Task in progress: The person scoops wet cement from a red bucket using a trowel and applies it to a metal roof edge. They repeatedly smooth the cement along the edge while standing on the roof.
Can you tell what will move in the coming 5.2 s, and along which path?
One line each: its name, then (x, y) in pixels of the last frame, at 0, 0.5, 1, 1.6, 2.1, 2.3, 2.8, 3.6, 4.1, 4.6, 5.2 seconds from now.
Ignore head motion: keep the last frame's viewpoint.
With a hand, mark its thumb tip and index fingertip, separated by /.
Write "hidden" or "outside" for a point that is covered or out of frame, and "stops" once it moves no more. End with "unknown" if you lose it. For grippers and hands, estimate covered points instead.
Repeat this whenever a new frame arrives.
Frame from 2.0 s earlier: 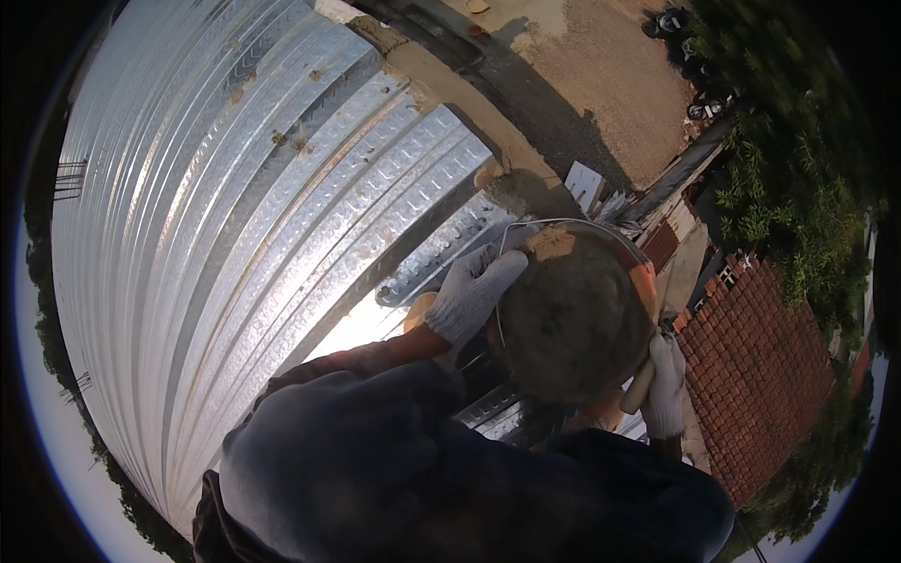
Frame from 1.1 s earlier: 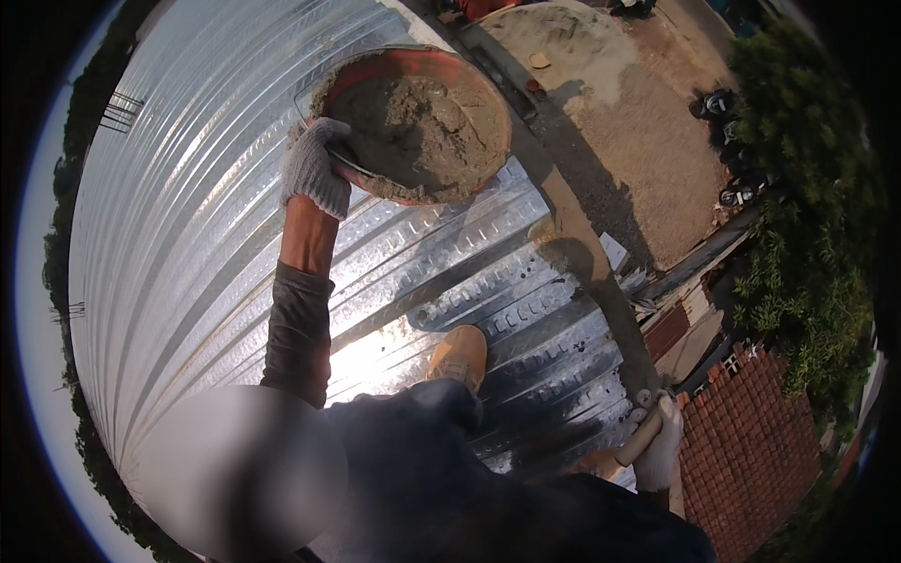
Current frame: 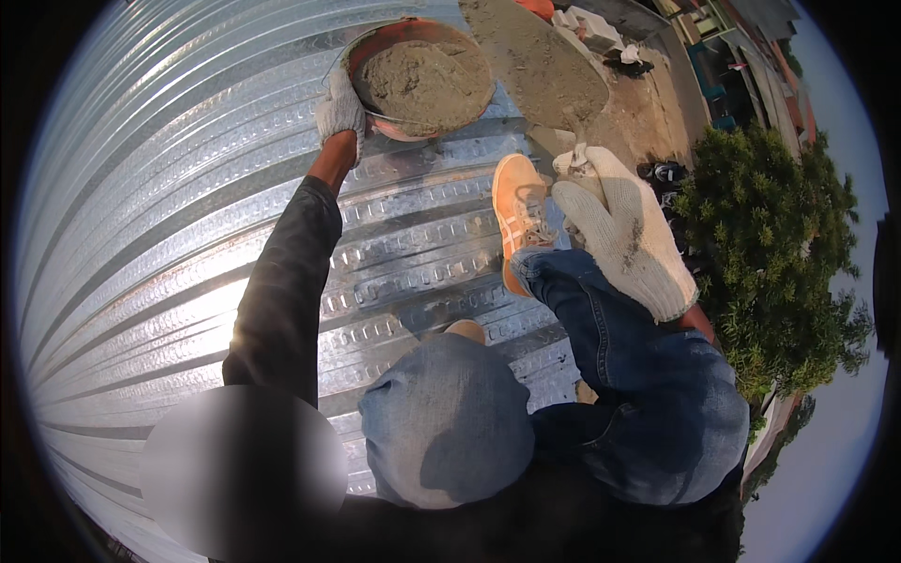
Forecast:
red cement bucket: (418, 80) (414, 89) (408, 94) (438, 68) (461, 55) (456, 56) (437, 60) (424, 62) (424, 67) (449, 54) (443, 65)
pointed masonry trowel: (549, 77) (476, 34) (423, 11) (483, 60) (485, 80) (490, 79) (470, 56) (529, 93) (513, 54) (473, 74) (479, 77)
left hand: (335, 68)/(355, 92) (345, 83)/(350, 124) (323, 69)/(329, 91) (397, 14)/(384, 31) (436, 13)/(438, 6) outside/(434, 16) outside/(429, 7) outside/(405, 6) outside/(388, 14) outside/(423, 10) outside/(414, 14)
right hand: (563, 190)/(567, 170) (446, 32)/(439, 30) (479, 35)/(471, 27) (534, 99)/(528, 87) (521, 123)/(513, 116) (517, 114)/(514, 98) (527, 87)/(525, 71) (574, 139)/(573, 146) (550, 101)/(552, 97) (506, 107)/(510, 105) (525, 118)/(528, 124)

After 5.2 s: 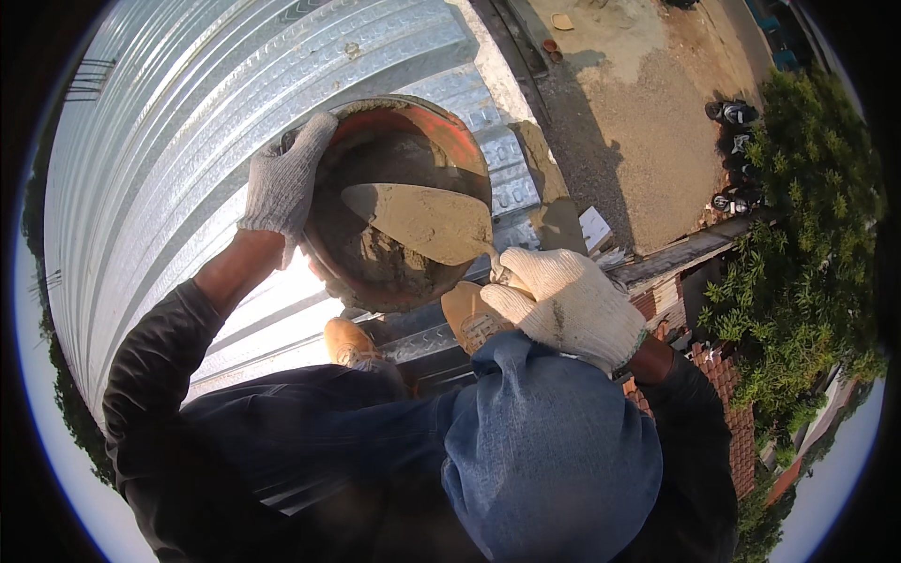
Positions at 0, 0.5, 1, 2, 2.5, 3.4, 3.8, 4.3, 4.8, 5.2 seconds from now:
red cement bucket: (393, 203) (390, 191) (374, 193) (367, 195) (368, 197) (356, 200) (356, 196) (357, 196) (364, 197) (366, 198)
pointed masonry trowel: (436, 225) (407, 222) (572, 164) (536, 181) (550, 193) (522, 202) (540, 190) (548, 195) (535, 176) (542, 212)
left hand: (327, 115)/(337, 125) (331, 89)/(340, 100) (313, 95)/(324, 106) (305, 95)/(318, 103) (307, 97)/(320, 107) (296, 102)/(311, 114) (299, 95)/(312, 106) stops
right hand: (493, 301)/(509, 281) (446, 294)/(459, 278) (561, 242)/(573, 227) (518, 251)/(529, 244) (543, 255)/(555, 252) (505, 280)/(519, 270) (525, 273)/(534, 267) (542, 271)/(552, 261) (512, 251)/(523, 240) (530, 281)/(542, 274)

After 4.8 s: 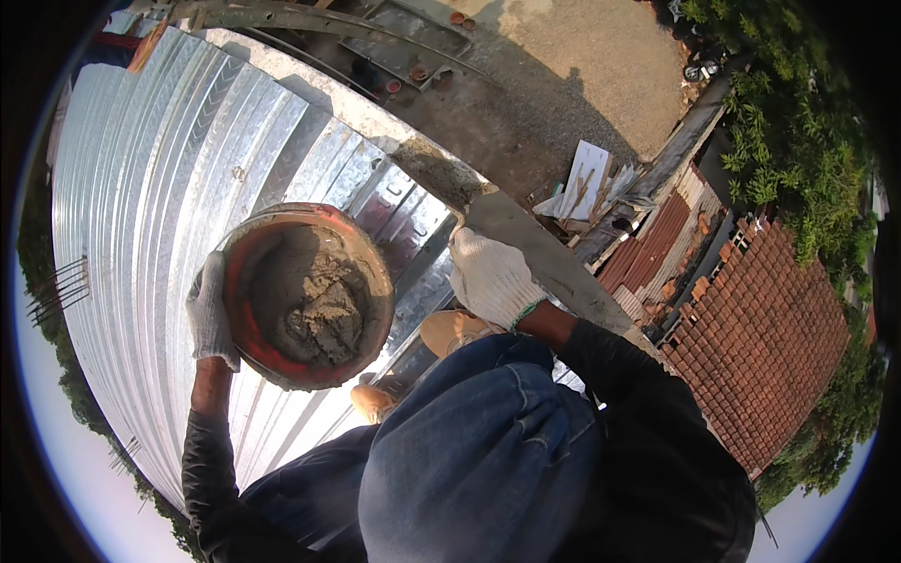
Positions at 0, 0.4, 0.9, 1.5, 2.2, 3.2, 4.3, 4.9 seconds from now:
red cement bucket: (307, 296) (308, 295) (310, 295) (313, 287) (317, 278) (312, 282) (311, 285) (306, 288)
pointed masonry trowel: (439, 186) (466, 214) (482, 226) (453, 214) (353, 278) (453, 176) (441, 177) (467, 213)
left hand: (213, 258)/(231, 254) (212, 255)/(231, 251) (216, 252)/(233, 247) (236, 234)/(250, 235) (241, 216)/(256, 220) (224, 234)/(237, 234) (219, 234)/(236, 233) (216, 231)/(233, 232)
right hand: (456, 268)/(462, 251) (489, 286)/(499, 272) (518, 293)/(524, 275) (493, 301)/(502, 273) (425, 354)/(402, 328) (475, 238)/(484, 218) (458, 257)/(466, 241) (504, 289)/(513, 273)

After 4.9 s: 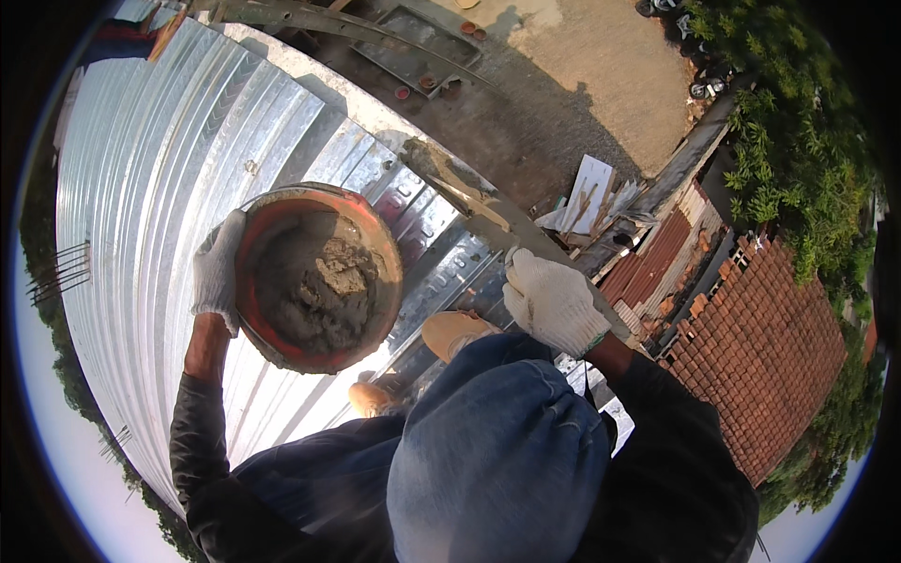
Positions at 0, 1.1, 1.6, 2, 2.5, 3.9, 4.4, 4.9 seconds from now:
pointed masonry trowel: (479, 214) (470, 207) (488, 211) (502, 226) (531, 197) (407, 231) (416, 251) (423, 294)
left hand: (234, 215)/(250, 217) (239, 210)/(256, 212) (233, 213)/(250, 213) (231, 216)/(247, 216) (231, 215)/(248, 215) (239, 207)/(247, 204) (261, 201)/(270, 200) (281, 187)/(286, 189)
right hand: (511, 288)/(520, 274) (502, 289)/(506, 273) (528, 262)/(532, 247) (530, 289)/(533, 277) (537, 275)/(553, 259) (478, 296)/(496, 271) (483, 317)/(502, 292) (491, 335)/(516, 311)

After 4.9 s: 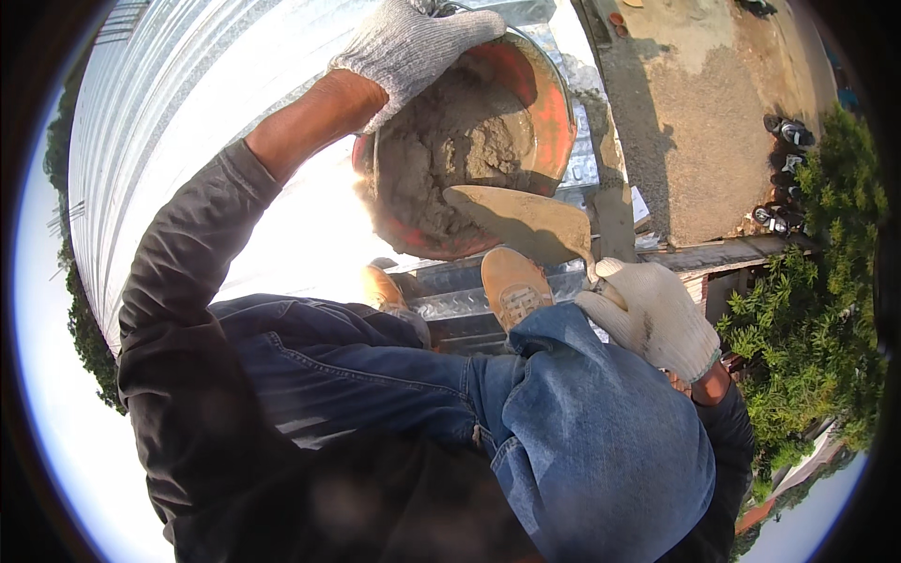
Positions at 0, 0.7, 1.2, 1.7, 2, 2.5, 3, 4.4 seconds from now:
red cement bucket: (465, 141) (455, 141) (378, 125) (361, 118) (355, 117) (338, 114) (349, 118) (460, 145)
pointed masonry trowel: (535, 228) (538, 240) (657, 318) (606, 320) (594, 324) (604, 335) (608, 292) (551, 204)
left hand: (512, 34)/(484, 37) (463, 20)/(450, 29) (353, 8)/(362, 22) (336, 11)/(344, 24) (330, 13)/(338, 26) (311, 16)/(325, 29) (330, 20)/(338, 33) (484, 30)/(463, 42)
right hand: (583, 306)/(606, 297) (590, 310)/(603, 313) (637, 372)/(643, 383) (595, 368)/(605, 370) (576, 384)/(585, 383) (593, 383)/(602, 380) (605, 334)/(617, 327) (593, 322)/(602, 290)

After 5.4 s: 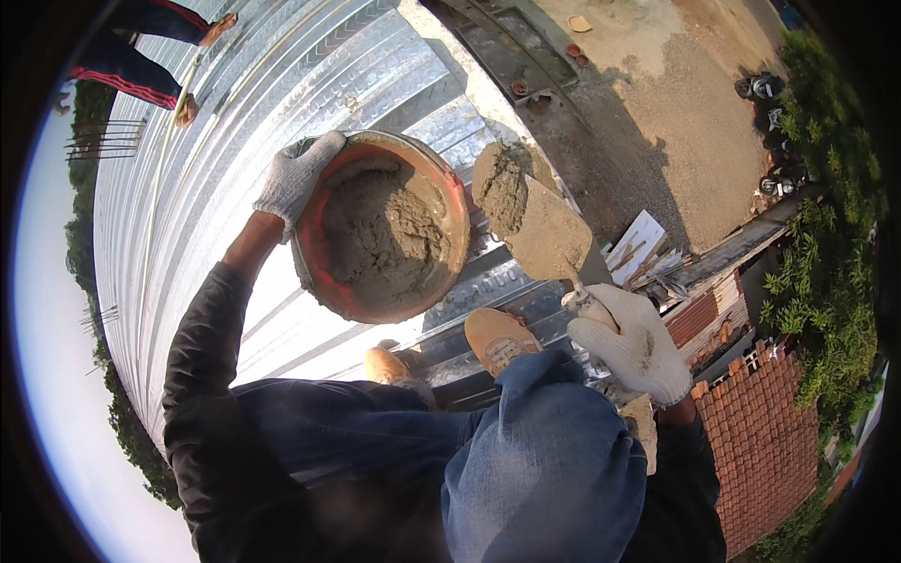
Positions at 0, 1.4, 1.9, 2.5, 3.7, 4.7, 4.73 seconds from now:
pointed masonry trowel: (542, 232) (567, 227) (551, 201) (560, 189) (566, 207) (564, 177) (559, 171)
left hand: (338, 138)/(343, 146) (345, 138)/(347, 146) (352, 137)/(352, 147) (347, 135)/(350, 144) (354, 136)/(356, 145) stops
right hand: (573, 328)/(583, 307) (580, 300)/(591, 288) (551, 279)/(559, 265) (587, 229)/(596, 234) (587, 238)/(605, 250) (595, 205)/(610, 207) (591, 197)/(606, 199)

